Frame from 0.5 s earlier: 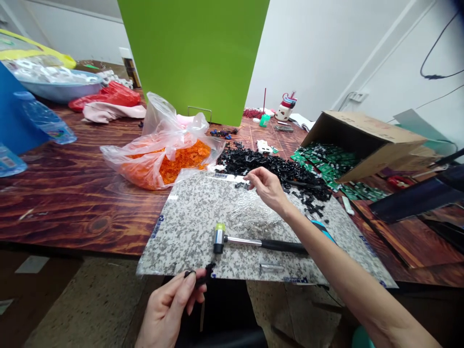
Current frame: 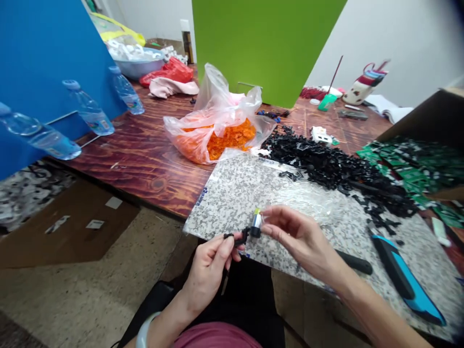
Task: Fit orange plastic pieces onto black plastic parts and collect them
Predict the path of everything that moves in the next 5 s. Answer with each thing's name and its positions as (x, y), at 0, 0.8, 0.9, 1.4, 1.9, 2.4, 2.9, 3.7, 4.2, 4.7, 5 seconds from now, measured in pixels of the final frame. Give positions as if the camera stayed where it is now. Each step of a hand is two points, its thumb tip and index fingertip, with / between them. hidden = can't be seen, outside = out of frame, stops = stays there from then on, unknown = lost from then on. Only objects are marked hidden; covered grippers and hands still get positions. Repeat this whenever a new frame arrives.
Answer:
black plastic part: (241, 239) (237, 241) (237, 241) (240, 238) (241, 240) (239, 242) (239, 242) (235, 242) (237, 250) (235, 256) (233, 267)
left hand: (233, 238)/(246, 240) (232, 243)/(236, 272) (233, 244)/(236, 272) (231, 242)/(238, 265) (232, 246)/(243, 263) (231, 246)/(236, 269) (231, 245)/(236, 268) (228, 244)/(238, 255) (231, 251)/(234, 271) (233, 261)/(231, 289) (228, 261)/(236, 280)
right hand: (264, 227)/(260, 219) (242, 249)/(239, 254) (242, 251)/(239, 255) (243, 257)/(238, 260) (242, 261)/(240, 271) (241, 260)/(240, 274) (239, 257)/(239, 275) (238, 260)/(238, 260) (241, 257)/(243, 252) (248, 265)/(241, 263) (240, 275)/(255, 273)

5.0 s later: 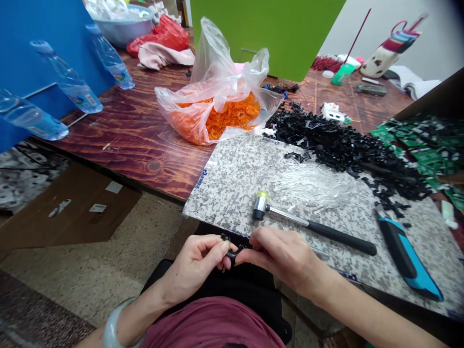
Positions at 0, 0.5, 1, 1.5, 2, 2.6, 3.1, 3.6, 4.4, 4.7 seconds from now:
black plastic part: (233, 248) (237, 242) (234, 242) (232, 239) (239, 230) (236, 235) (229, 212) (224, 193) (223, 197) (226, 204)
thin metal pick tool: hidden (227, 267) (226, 268) (225, 266) (226, 266) (228, 268) (223, 262) (221, 259) (219, 254) (223, 263)
left hand: (229, 243)/(237, 261) (228, 239)/(238, 247) (228, 240)/(231, 261) (229, 236)/(236, 253) (230, 237)/(240, 231) (233, 241)/(238, 254) (230, 220)/(237, 238) (213, 191)/(220, 205) (214, 198)/(222, 212) (218, 207)/(226, 221)
right hand: (242, 256)/(257, 255) (241, 255)/(250, 246) (240, 248)/(240, 248) (238, 245)/(239, 247) (238, 247)/(234, 243) (241, 238)/(235, 238) (235, 211)/(237, 224) (253, 120)/(254, 123) (248, 170)/(252, 172) (250, 165)/(250, 163)

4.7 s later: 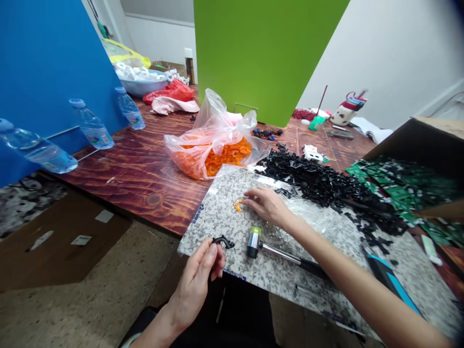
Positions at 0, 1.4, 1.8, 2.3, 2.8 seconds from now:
black plastic part: (223, 242) (219, 249) (218, 250) (222, 258) (222, 262)
orange plastic piece: (238, 205) (224, 249) (223, 251) (223, 263) (222, 267)
left hand: (216, 245)/(222, 260) (222, 257)/(227, 269) (221, 260)/(226, 271) (221, 269)/(227, 282) (220, 274)/(227, 286)
right hand: (245, 200)/(245, 198) (233, 252)/(233, 253) (233, 256)/(230, 256) (229, 261)/(224, 257) (226, 266)/(224, 269)

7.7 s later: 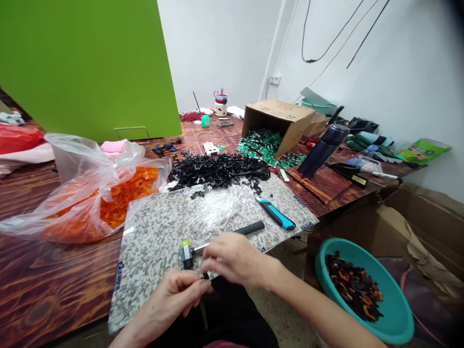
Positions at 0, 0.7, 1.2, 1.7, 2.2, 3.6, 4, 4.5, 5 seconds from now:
black plastic part: (206, 276) (194, 261) (195, 246) (190, 252) (191, 255) (190, 257) (193, 262) (194, 273) (197, 275)
thin metal pick tool: (204, 315) (189, 308) (179, 319) (170, 326) hidden hidden hidden hidden (185, 321)
small silver spring: hidden hidden (209, 251) (191, 263) (192, 268) (193, 263) hidden hidden hidden
left hand: (211, 279)/(208, 307) (190, 259)/(198, 258) (191, 248)/(202, 248) (184, 256)/(197, 266) (186, 259)/(196, 274) (186, 262)/(193, 276) (187, 268)/(193, 284) (189, 276)/(192, 301) (199, 281)/(198, 305)
right hand: (202, 264)/(209, 261) (245, 203)/(244, 206) (215, 254)/(218, 264) (201, 269)/(203, 280) (200, 271)/(202, 284) (200, 263)/(208, 272) (203, 267)/(209, 277) (202, 271)/(210, 272) (208, 281)/(211, 287)

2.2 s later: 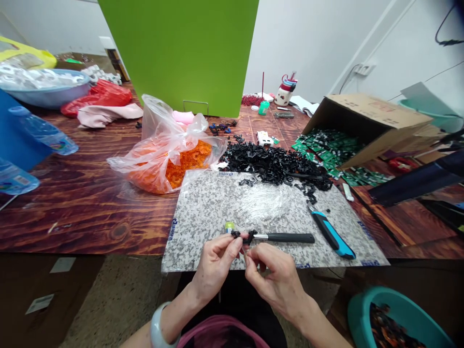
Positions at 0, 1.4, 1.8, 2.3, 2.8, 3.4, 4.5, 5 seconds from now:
black plastic part: (245, 238) (243, 240) (242, 245) (244, 256) (244, 258) (246, 271) (246, 260) (241, 246)
left hand: (241, 240)/(247, 258) (240, 243)/(242, 258) (238, 248)/(239, 265) (241, 257)/(238, 281) (246, 265)/(241, 286) (256, 281)/(248, 298) (247, 263)/(240, 282) (239, 248)/(245, 252)
right hand: (251, 257)/(251, 270) (251, 249)/(258, 262) (251, 253)/(256, 265) (255, 258)/(259, 262) (255, 269)/(256, 276) (256, 278)/(260, 286) (248, 259)/(246, 259) (250, 252)/(245, 239)

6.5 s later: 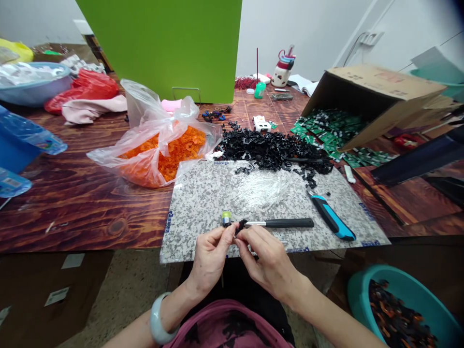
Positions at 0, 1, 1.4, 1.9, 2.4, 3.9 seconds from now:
black plastic part: (240, 227) (237, 229) (238, 236) (233, 255) (232, 242) (230, 230)
left hand: (236, 229)/(244, 241) (234, 230)/(239, 243) (234, 239)/(235, 257) (235, 250)/(236, 269) (231, 236)/(234, 246) (228, 236)/(234, 239)
right hand: (240, 241)/(237, 249) (239, 239)/(241, 243) (243, 242)/(244, 239) (237, 255)/(248, 250) (239, 252)/(239, 238) (238, 230)/(237, 233)

